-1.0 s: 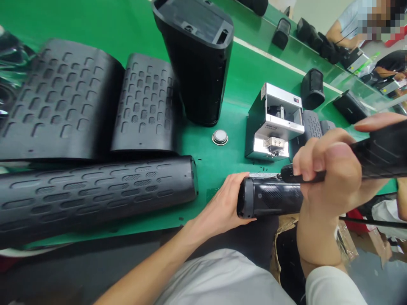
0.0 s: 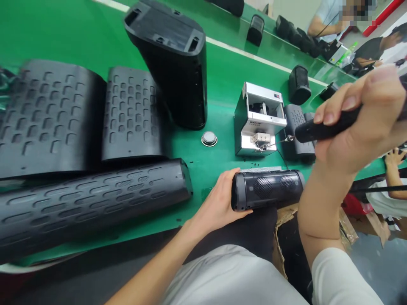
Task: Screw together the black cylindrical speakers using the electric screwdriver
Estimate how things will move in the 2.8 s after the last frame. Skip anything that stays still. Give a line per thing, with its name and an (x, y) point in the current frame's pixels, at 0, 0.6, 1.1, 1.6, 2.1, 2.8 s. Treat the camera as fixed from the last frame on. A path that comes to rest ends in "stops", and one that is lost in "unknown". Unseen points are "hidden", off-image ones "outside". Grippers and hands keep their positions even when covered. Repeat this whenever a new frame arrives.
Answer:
black electric screwdriver: hidden (367, 77) (365, 92) (374, 136) (368, 121) (355, 89)

